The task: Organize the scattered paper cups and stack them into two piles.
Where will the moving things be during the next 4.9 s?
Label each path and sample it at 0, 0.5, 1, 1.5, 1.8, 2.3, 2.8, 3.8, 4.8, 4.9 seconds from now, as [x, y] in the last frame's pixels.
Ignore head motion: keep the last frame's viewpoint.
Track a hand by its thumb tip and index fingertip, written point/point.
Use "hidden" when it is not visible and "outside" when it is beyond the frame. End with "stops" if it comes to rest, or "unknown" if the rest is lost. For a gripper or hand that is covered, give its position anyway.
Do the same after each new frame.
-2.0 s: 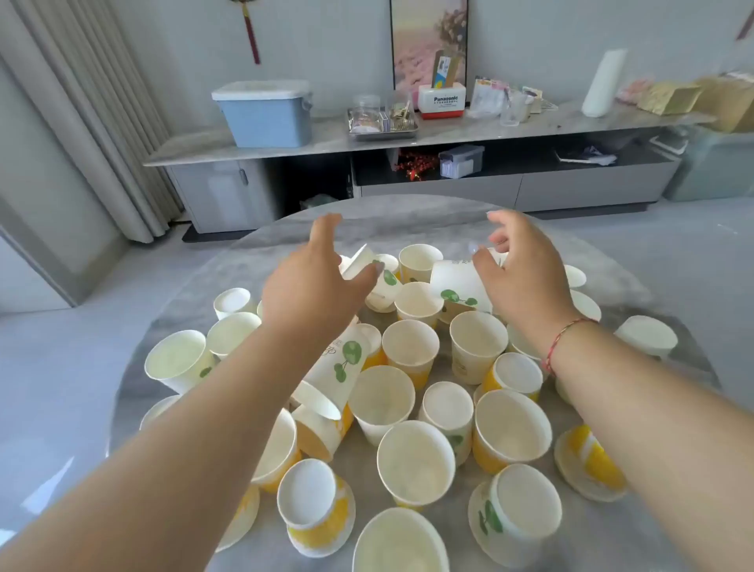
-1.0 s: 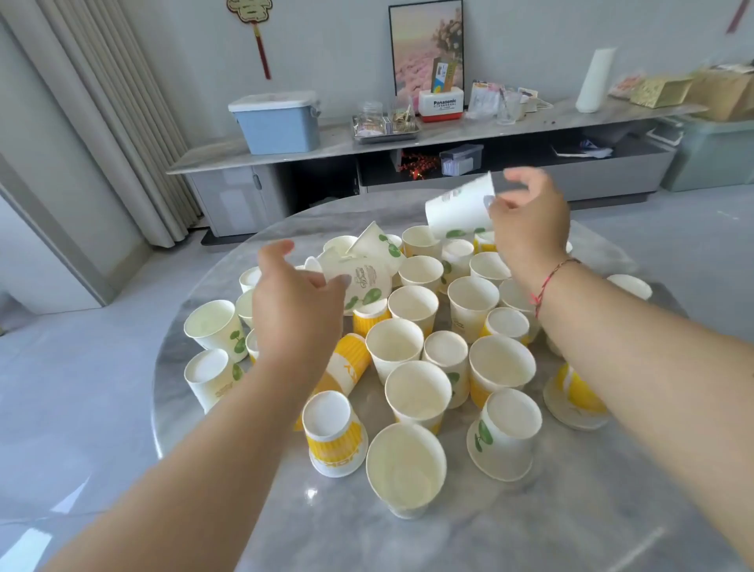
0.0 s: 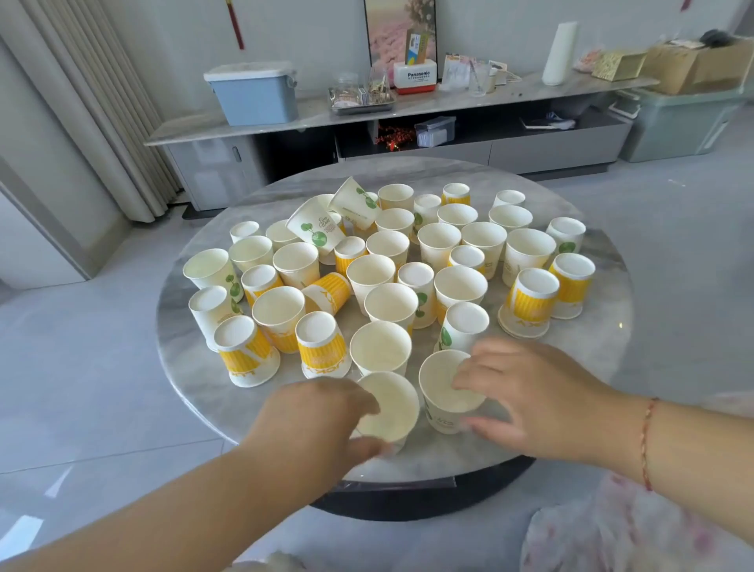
white paper cup with green leaves: [381, 350] [382, 348] [369, 364] [379, 379] [374, 375] [374, 375] [374, 375] hidden hidden hidden
yellow and white paper cup: [391, 307] [387, 302] [458, 316] [440, 361] [438, 357] [438, 357] [438, 357] hidden hidden hidden
yellow and white paper cup: [322, 346] [322, 346] [322, 346] [322, 346] [322, 346] [324, 354] [299, 233] [373, 365] stops
white paper cup with green leaves: [463, 328] [463, 328] [463, 328] [463, 328] [463, 328] [463, 327] [490, 203] [438, 346] stops
yellow and white paper cup: [459, 289] [459, 289] [459, 289] [459, 289] [459, 289] [459, 289] [459, 289] [459, 289] [459, 292] [464, 270]
left hand: [398, 422]/[387, 393] [334, 373]/[346, 368] [324, 384]/[326, 391] [351, 428]/[342, 421] [337, 336]/[336, 313] [314, 336]/[350, 304] [317, 257]/[282, 239] [397, 410]/[361, 307] [347, 289]/[361, 282] [354, 277]/[359, 277]
right hand: [467, 422]/[467, 399] [421, 310]/[418, 313] [502, 325]/[504, 341] [490, 411]/[499, 401] [452, 293]/[458, 285] [481, 341]/[437, 309] [492, 250]/[521, 186] [441, 379]/[453, 275] [473, 300]/[473, 305] [484, 276]/[484, 283]

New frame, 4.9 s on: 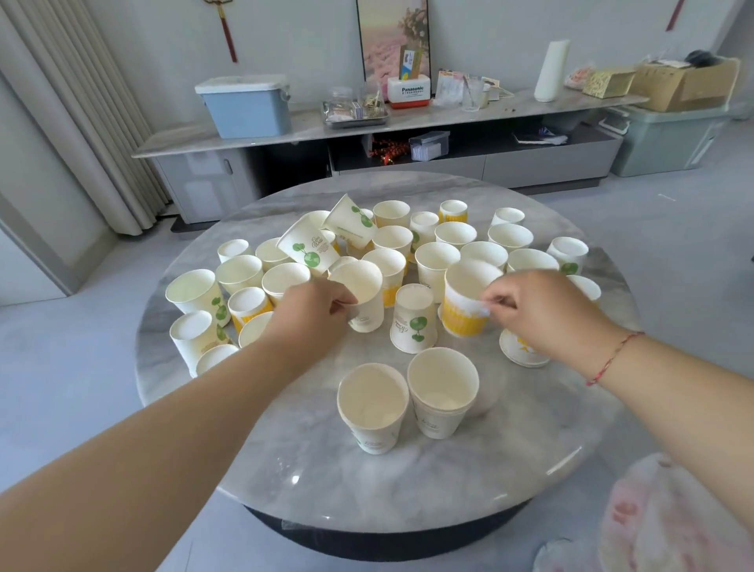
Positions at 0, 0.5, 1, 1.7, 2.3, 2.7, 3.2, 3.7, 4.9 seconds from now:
white paper cup with green leaves: [359, 295] [374, 383] [373, 396] [373, 396] [373, 396] hidden hidden hidden hidden
yellow and white paper cup: [469, 297] [444, 371] [444, 381] [444, 381] [444, 381] [444, 381] hidden hidden hidden
yellow and white paper cup: [254, 330] [254, 330] [277, 348] [302, 300] [353, 339] [373, 383] [371, 397] stops
white paper cup with green leaves: [413, 317] [413, 317] [413, 317] [413, 317] [434, 259] [427, 290] [447, 369] [445, 379] [445, 379]
yellow and white paper cup: [216, 360] [216, 360] [216, 360] [216, 360] [216, 360] [216, 360] [216, 360] [239, 387] [351, 326]
yellow and white paper cup: [469, 294] [469, 294] [469, 294] [469, 294] [469, 294] [469, 294] [469, 294] [456, 304] [437, 310]
left hand: [351, 305]/[357, 304] [369, 420]/[368, 413] [291, 342]/[278, 334] [303, 308]/[303, 317] [358, 366]/[351, 371] [413, 383]/[396, 328] [420, 370]/[403, 313] [259, 377]/[241, 327] [380, 386]/[365, 308]
right hand: [491, 305]/[490, 312] [461, 393]/[451, 376] [484, 281]/[488, 270] [455, 294]/[422, 259] [442, 274]/[454, 235] [450, 348]/[424, 294] [449, 403]/[427, 304] [449, 309]/[453, 283] [422, 372]/[404, 294]

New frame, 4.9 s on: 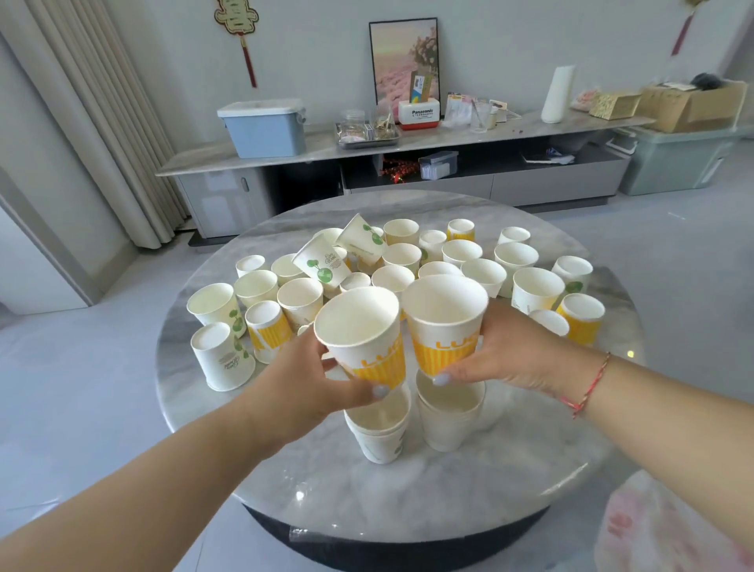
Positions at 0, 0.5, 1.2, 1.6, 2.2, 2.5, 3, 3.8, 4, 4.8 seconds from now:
white paper cup with green leaves: [382, 451] [382, 451] [382, 451] [382, 451] [379, 396] stops
white paper cup with green leaves: [445, 438] [445, 438] [445, 438] [445, 438] [437, 385] stops
yellow and white paper cup: [363, 339] [379, 399] [379, 399] hidden hidden hidden hidden hidden hidden hidden
yellow and white paper cup: [444, 324] [451, 386] [451, 386] hidden hidden hidden hidden hidden hidden hidden
yellow and white paper cup: [371, 328] [371, 328] [325, 321] [371, 361] [374, 348] [371, 347] [371, 347] hidden hidden hidden
white paper cup with green leaves: [438, 270] [438, 270] [444, 276] [461, 356] [440, 334] [441, 333] [441, 333] hidden hidden hidden
white paper cup with green leaves: [322, 261] [322, 261] [322, 261] [322, 261] [322, 261] [322, 261] [328, 257] [373, 338] [373, 345] hidden
white paper cup with green leaves: [483, 276] [483, 276] [483, 276] [483, 276] [483, 276] [483, 276] [469, 279] [442, 324] [442, 324] hidden
white paper cup with green leaves: [300, 300] [300, 300] [300, 300] [300, 300] [300, 300] [300, 300] [300, 300] [300, 300] [300, 300] [364, 296]
yellow and white paper cup: [392, 280] [392, 280] [392, 280] [392, 280] [392, 280] [392, 280] [392, 280] [392, 280] [392, 280] [450, 285]
left hand: [390, 394]/[377, 322] [354, 358]/[329, 332] [307, 323]/[306, 340] [350, 374]/[337, 385] [355, 418]/[343, 397] [326, 255]/[314, 244] [316, 243]/[314, 256] [359, 326]/[359, 327] [324, 293]/[321, 286] [361, 308]/[358, 312]
right hand: [429, 383]/[414, 309] [458, 309]/[453, 293] [458, 291]/[454, 293] [481, 376]/[486, 377] [447, 371]/[449, 356] [471, 251]/[474, 254] [480, 286]/[475, 289] [451, 286]/[458, 304] [439, 264]/[435, 275] [467, 289]/[472, 295]

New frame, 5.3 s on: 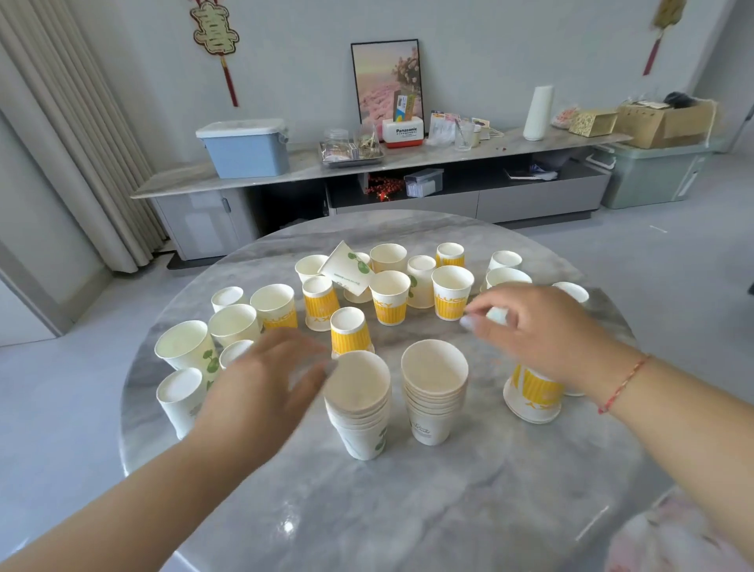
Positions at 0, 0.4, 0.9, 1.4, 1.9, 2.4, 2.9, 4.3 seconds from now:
yellow and white paper cup: [237, 354] [237, 354] [247, 381] [227, 270] [346, 356] [360, 379] [360, 379] hidden
white paper cup with green leaves: hidden [522, 324] [488, 310] [440, 335] [436, 367] [436, 367] [436, 367] hidden
white paper cup with green leaves: [184, 400] [184, 400] [184, 400] [184, 400] [184, 400] [203, 421] [208, 342] [356, 377]
yellow and white paper cup: [534, 392] [534, 392] [534, 392] [534, 392] [534, 392] [528, 393] [497, 326] [438, 364]
left hand: [333, 364]/[332, 356] [263, 369]/[233, 330] [243, 380]/[254, 340] [216, 300]/[255, 292] [373, 413]/[358, 348] [265, 377]/[224, 329] [229, 353]/[188, 349] [349, 367]/[331, 318]
right hand: [463, 320]/[468, 318] [503, 328]/[507, 314] [493, 310]/[488, 305] [469, 343]/[469, 344] [491, 299]/[501, 306] [504, 383]/[504, 343] [497, 337]/[511, 305] [441, 338]/[431, 301]

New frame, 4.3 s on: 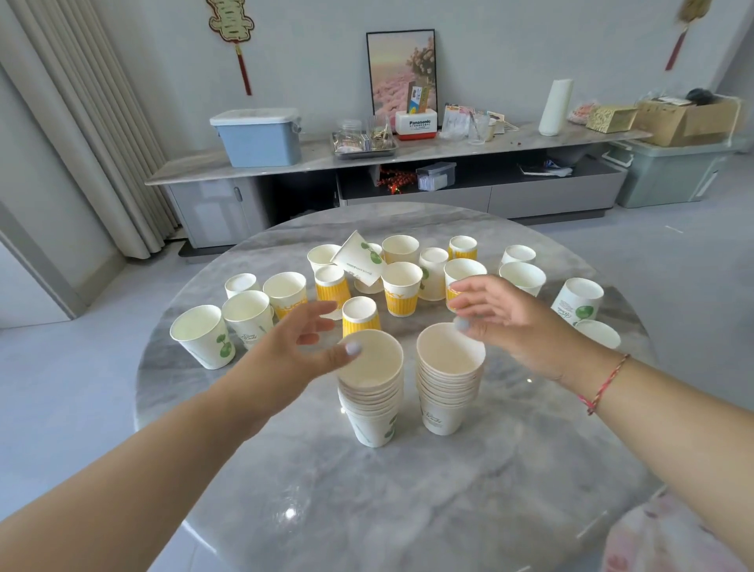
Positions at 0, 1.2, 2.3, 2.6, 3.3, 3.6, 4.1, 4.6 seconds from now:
yellow and white paper cup: [360, 316] [338, 303] [367, 362] [367, 362] [367, 362] [367, 362] [367, 362] hidden
yellow and white paper cup: [401, 289] [416, 311] [450, 347] [450, 347] [450, 347] [450, 347] [450, 347] hidden
yellow and white paper cup: [332, 289] [332, 289] [332, 289] [332, 289] [341, 279] [371, 239] [358, 297] [356, 331]
white paper cup with green leaves: [358, 257] [358, 257] [358, 257] [358, 257] [373, 250] [414, 211] [487, 256] [459, 314]
left hand: [364, 350]/[345, 303] [340, 301]/[332, 301] [325, 321]/[331, 302] [327, 295]/[314, 279] [341, 280]/[323, 251] [363, 239]/[344, 242] [374, 336]/[352, 259] [370, 369]/[336, 320]
right hand: [455, 326]/[446, 290] [430, 312]/[427, 318] [471, 295]/[477, 294] [413, 286]/[410, 280] [397, 274]/[394, 279] [422, 238]/[421, 239] [483, 274]/[492, 278] [459, 343]/[479, 343]

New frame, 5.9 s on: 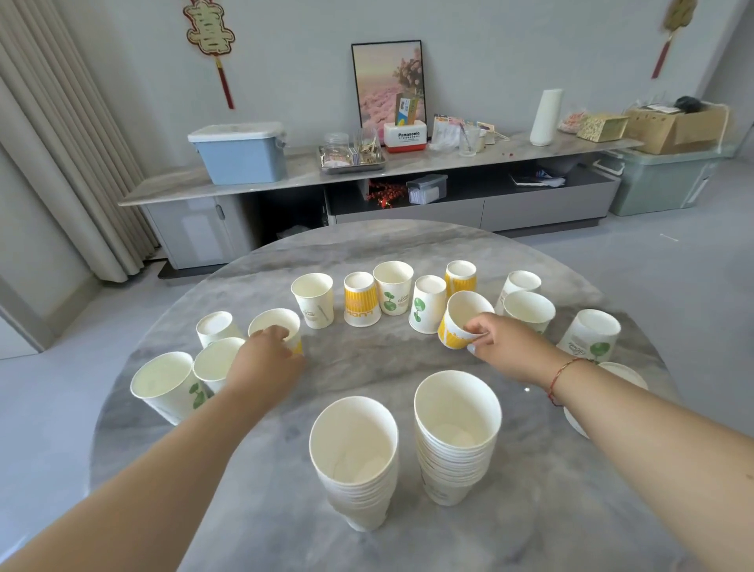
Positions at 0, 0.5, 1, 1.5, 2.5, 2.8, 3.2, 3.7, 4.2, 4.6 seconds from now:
yellow and white paper cup: [277, 330] [340, 354] [356, 437] [356, 437] hidden hidden hidden hidden hidden hidden
yellow and white paper cup: [464, 320] [463, 332] [459, 407] [459, 407] hidden hidden hidden hidden hidden hidden
white paper cup with green leaves: [219, 362] [219, 362] [219, 362] [230, 370] [346, 413] [353, 441] stops
white paper cup with green leaves: [528, 313] [528, 313] [528, 313] [522, 324] [460, 379] [460, 407] stops
white paper cup with green leaves: [170, 386] [170, 386] [170, 386] [170, 386] [170, 386] [170, 386] [170, 386] [251, 354] [296, 335] [347, 281]
yellow and white paper cup: [613, 387] [613, 387] [613, 387] [613, 387] [613, 387] [613, 387] [613, 387] [613, 387] [579, 387] [511, 351]
left hand: [292, 352]/[287, 333] [332, 356]/[314, 369] [347, 403]/[333, 415] [238, 382]/[226, 353] [348, 438]/[328, 433] [301, 403]/[319, 413] [228, 383]/[212, 354] [250, 364]/[248, 388] [286, 347]/[287, 372] [360, 330]/[351, 348]
right hand: [471, 345]/[466, 330] [496, 318]/[511, 334] [495, 389]/[493, 382] [511, 330]/[518, 298] [483, 399]/[501, 401] [528, 345]/[503, 360] [501, 322]/[497, 351] [551, 317]/[586, 346] [558, 365]/[597, 364] [486, 397]/[474, 289]

